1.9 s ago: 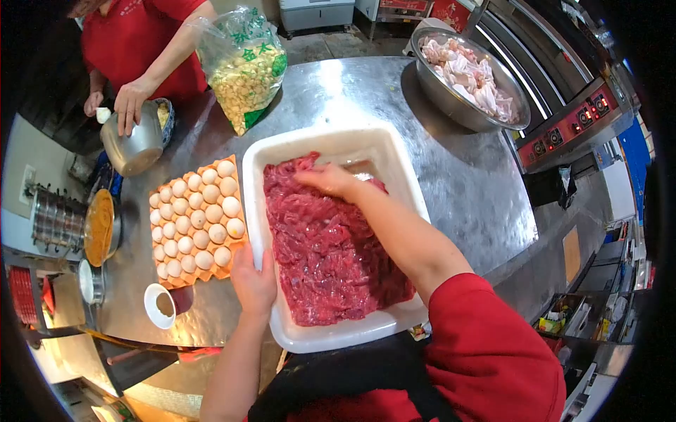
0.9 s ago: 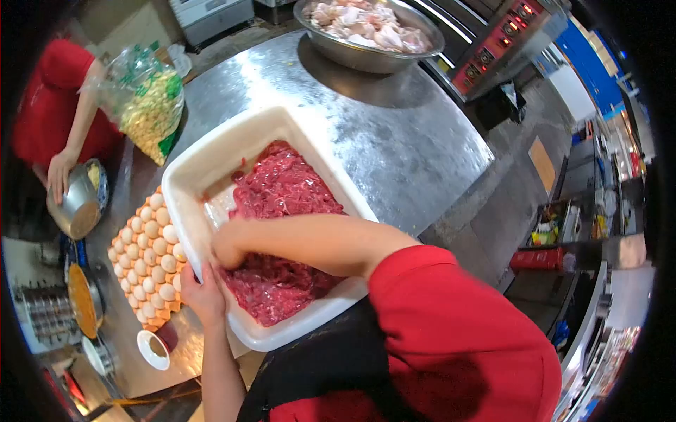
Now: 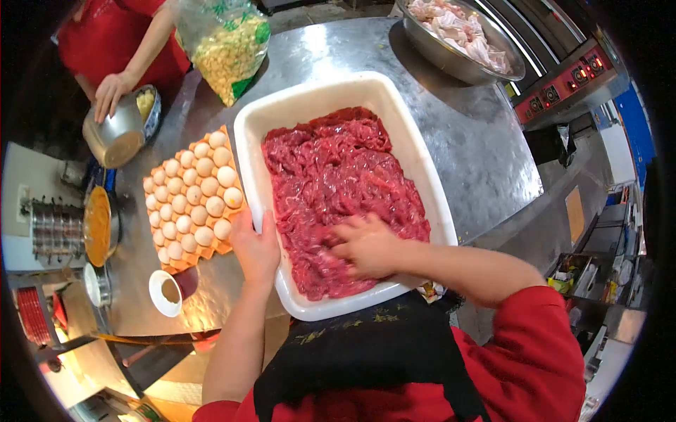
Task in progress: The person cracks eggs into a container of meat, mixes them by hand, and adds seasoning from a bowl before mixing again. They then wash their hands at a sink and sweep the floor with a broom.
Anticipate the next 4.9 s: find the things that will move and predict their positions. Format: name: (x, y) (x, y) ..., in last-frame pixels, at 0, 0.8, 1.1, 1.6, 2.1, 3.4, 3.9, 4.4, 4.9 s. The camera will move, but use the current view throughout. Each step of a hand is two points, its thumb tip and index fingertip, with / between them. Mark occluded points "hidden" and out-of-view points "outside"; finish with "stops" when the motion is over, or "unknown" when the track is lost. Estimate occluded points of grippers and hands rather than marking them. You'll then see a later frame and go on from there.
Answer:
sliced raw red meat: (340, 200) (339, 197) (336, 192) (340, 194) (326, 190) (336, 194) (336, 197) (343, 201) (329, 204)
right hand: (350, 273)/(337, 256) (384, 207)/(376, 201) (281, 221)/(282, 200) (372, 165)/(368, 135) (301, 198)/(294, 198) (299, 238)/(285, 213) (300, 145)/(290, 126) (386, 225)/(363, 211) (306, 214)/(299, 202)

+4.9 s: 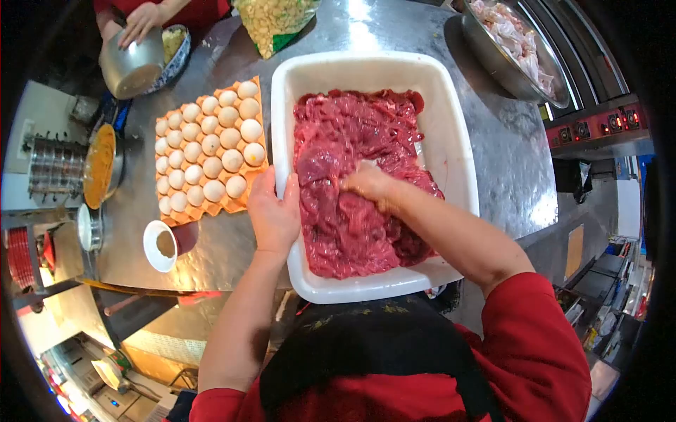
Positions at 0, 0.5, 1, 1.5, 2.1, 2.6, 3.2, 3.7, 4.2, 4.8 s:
sliced raw red meat: (359, 181) (380, 183) (368, 175) (366, 177) (365, 176) (366, 178) (373, 179) (369, 175) (358, 167) (362, 171)
right hand: (333, 187)/(325, 173) (369, 133)/(343, 106) (394, 256)/(389, 244) (300, 147)/(303, 139) (338, 117)/(345, 97) (419, 154)/(407, 140) (340, 257)/(330, 236) (418, 186)/(420, 155) (339, 130)/(324, 132) (345, 204)/(334, 205)

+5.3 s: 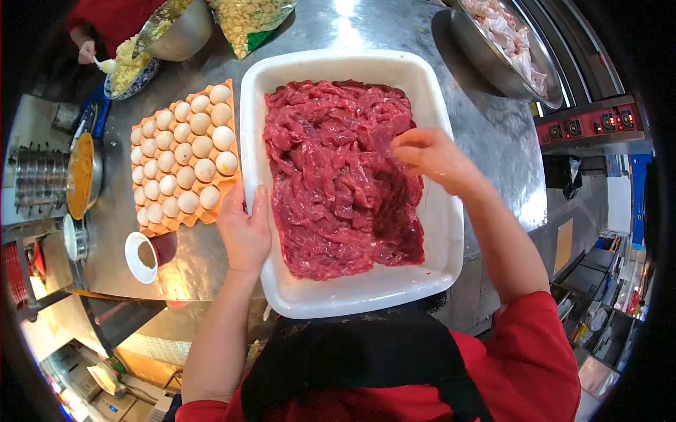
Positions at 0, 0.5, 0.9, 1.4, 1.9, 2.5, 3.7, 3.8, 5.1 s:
sliced raw red meat: (340, 177) (342, 180) (347, 183) (366, 203) (352, 183) (377, 206) (368, 175) (370, 173) (360, 184)
left hand: (262, 189)/(256, 185) (261, 188)/(257, 186) (297, 213)/(277, 172) (346, 190)/(357, 179) (333, 224)/(305, 194) (359, 189)/(363, 166) (331, 172)/(348, 166) (328, 177)/(348, 167) (363, 181)/(360, 167)
right hand: (394, 153)/(392, 143) (346, 259)/(329, 246) (387, 166)/(404, 132) (363, 190)/(350, 174) (389, 209)/(401, 183) (392, 189)/(371, 159) (399, 187)/(372, 150) (408, 193)/(377, 148) (349, 202)/(345, 173)

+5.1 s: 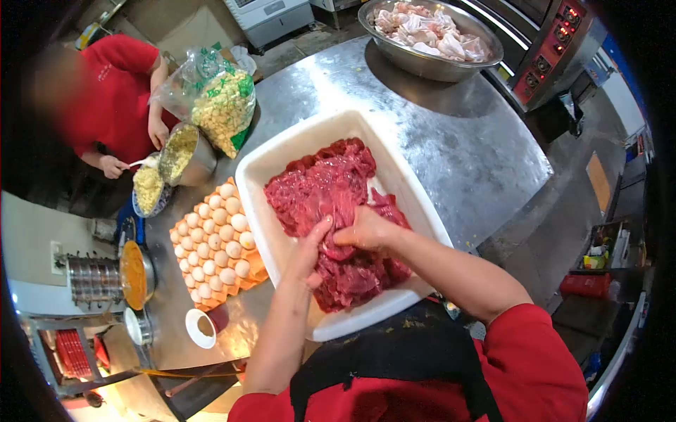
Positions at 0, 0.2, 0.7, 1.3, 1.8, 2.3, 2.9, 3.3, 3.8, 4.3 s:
sliced raw red meat: (336, 222) (322, 245) (328, 231) (332, 226) (329, 226) (342, 224) (330, 208) (343, 227) (328, 240) (340, 220)
left hand: (331, 219)/(333, 210) (300, 219)/(300, 202) (324, 270)/(308, 252) (329, 240)/(307, 208) (317, 219)/(313, 197) (319, 201)/(294, 197) (306, 181)/(299, 162) (334, 202)/(297, 171) (316, 226)/(317, 199) (293, 167)/(304, 152)
right hand: (332, 238)/(326, 219) (315, 213)/(294, 193) (373, 250)/(376, 226) (345, 190)/(334, 154) (338, 215)/(318, 193) (331, 199)/(347, 174) (333, 184)/(330, 177) (341, 206)/(334, 165) (337, 234)/(320, 207) (303, 177)/(301, 160)

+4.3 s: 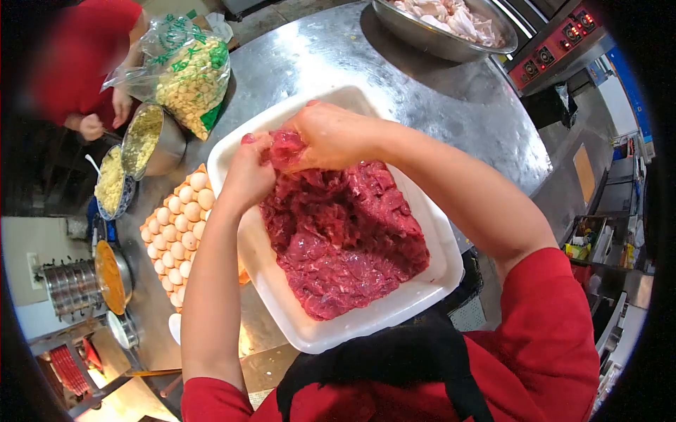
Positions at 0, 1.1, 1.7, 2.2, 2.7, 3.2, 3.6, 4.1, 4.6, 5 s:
sliced raw red meat: (338, 227) (335, 259) (323, 231) (334, 265) (325, 221) (328, 271) (330, 213) (312, 300) (329, 224) (325, 273)
left hand: (278, 158)/(291, 139) (298, 234)/(277, 208) (306, 239)/(317, 226) (343, 299)/(335, 268) (319, 234)/(330, 229) (318, 271)/(308, 246) (317, 235)/(300, 233) (273, 282)/(245, 234) (329, 270)/(302, 248) (282, 248)/(276, 215)
right hand: (294, 177)/(290, 152) (316, 190)/(290, 168) (315, 263)/(303, 223) (295, 189)/(268, 142) (317, 279)/(311, 235) (296, 187)/(273, 174) (334, 256)/(344, 226) (288, 281)/(278, 238) (365, 274)/(376, 222) (296, 248)/(287, 217)

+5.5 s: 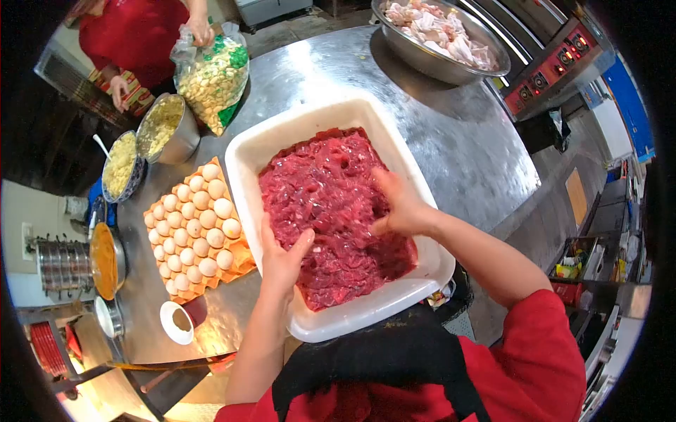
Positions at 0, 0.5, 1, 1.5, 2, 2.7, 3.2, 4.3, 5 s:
sliced raw red meat: (332, 216) (334, 223) (335, 215) (337, 224) (334, 220) (349, 218) (341, 217) (337, 220) (362, 237)
left hand: (310, 231)/(284, 209) (302, 202)/(302, 183) (325, 269)/(311, 237) (308, 210)/(307, 190) (353, 303)/(340, 282) (285, 193)/(292, 183) (298, 191)/(263, 165) (324, 191)/(306, 159) (333, 204)/(333, 189)
right hand: (371, 222)/(367, 176) (320, 197)/(314, 171) (369, 227)/(356, 199) (329, 231)/(316, 209) (356, 256)/(346, 231) (315, 208)/(293, 178) (338, 166)/(331, 127) (330, 192)/(328, 155) (345, 220)/(331, 198)

